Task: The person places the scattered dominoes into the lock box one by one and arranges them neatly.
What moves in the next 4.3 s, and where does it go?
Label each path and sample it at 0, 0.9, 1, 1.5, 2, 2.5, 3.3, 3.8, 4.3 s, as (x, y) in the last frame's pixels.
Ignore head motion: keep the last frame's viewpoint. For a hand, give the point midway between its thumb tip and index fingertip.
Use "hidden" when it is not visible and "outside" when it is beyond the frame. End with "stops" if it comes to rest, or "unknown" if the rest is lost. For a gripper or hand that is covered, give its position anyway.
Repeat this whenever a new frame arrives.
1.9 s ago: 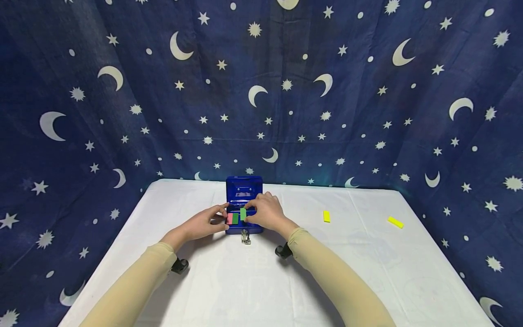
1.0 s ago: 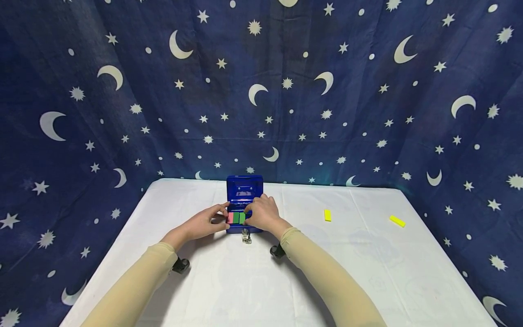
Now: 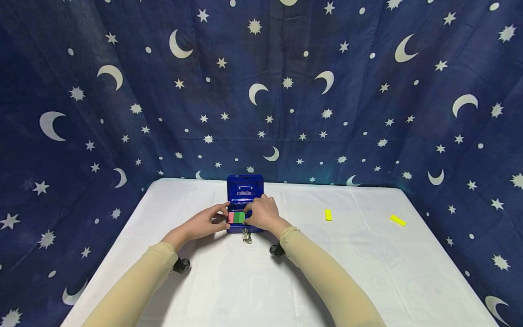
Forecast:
right hand: (245, 219) (263, 206) (269, 204) (301, 202) (324, 206) (329, 211) (332, 215) stops

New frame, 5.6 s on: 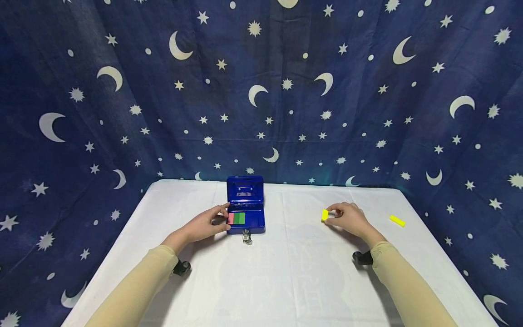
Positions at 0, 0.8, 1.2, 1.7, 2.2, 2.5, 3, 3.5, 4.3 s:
yellow domino: (324, 215) (307, 211) (297, 210) (285, 212) (273, 212) (267, 211) (260, 211) (254, 212) (249, 217)
right hand: (328, 217) (310, 212) (301, 212) (288, 214) (276, 214) (270, 213) (262, 212) (257, 214) (252, 219)

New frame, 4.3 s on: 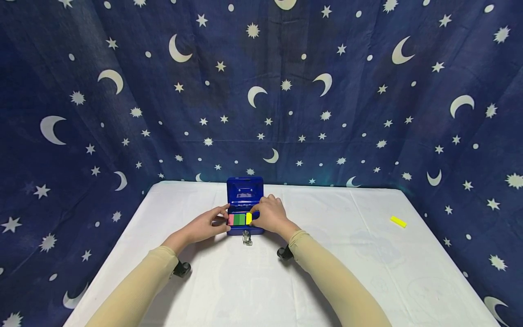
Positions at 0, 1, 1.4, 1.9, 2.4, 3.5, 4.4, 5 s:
right hand: (252, 220) (251, 221) (251, 221) (251, 221) (251, 221) (257, 208) (286, 202) (304, 205)

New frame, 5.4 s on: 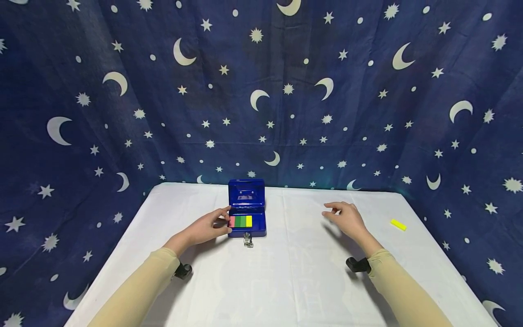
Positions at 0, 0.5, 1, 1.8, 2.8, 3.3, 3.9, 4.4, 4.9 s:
yellow domino: (399, 225) (399, 225) (399, 225) (398, 225) (394, 224) (390, 222) stops
right hand: (326, 210) (357, 215) (379, 222) (404, 228) (406, 232) (400, 230) (399, 225) stops

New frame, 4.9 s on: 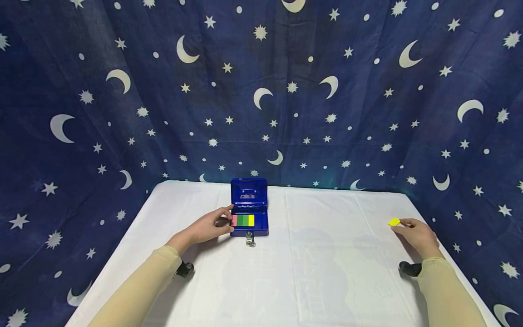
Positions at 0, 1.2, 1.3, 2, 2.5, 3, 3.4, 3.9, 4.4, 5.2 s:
yellow domino: (394, 223) (394, 223) (394, 223) (392, 222) (378, 216) (358, 210) (345, 208) (332, 208) (318, 211) (299, 212)
right hand: (403, 227) (404, 227) (403, 227) (401, 228) (386, 219) (364, 212) (350, 211) (337, 211) (321, 213) (302, 214)

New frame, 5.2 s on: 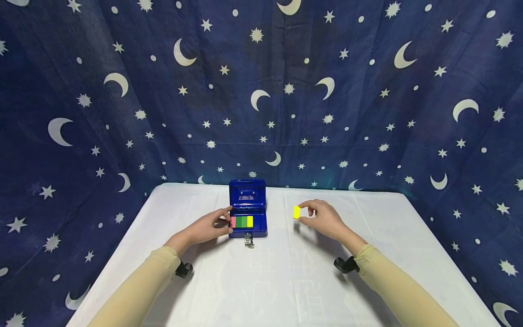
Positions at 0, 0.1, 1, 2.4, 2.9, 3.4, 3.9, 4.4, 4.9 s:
yellow domino: (297, 213) (295, 213) (280, 217) (260, 217) (256, 219) stops
right hand: (300, 215) (298, 215) (284, 218) (263, 219) (259, 221) stops

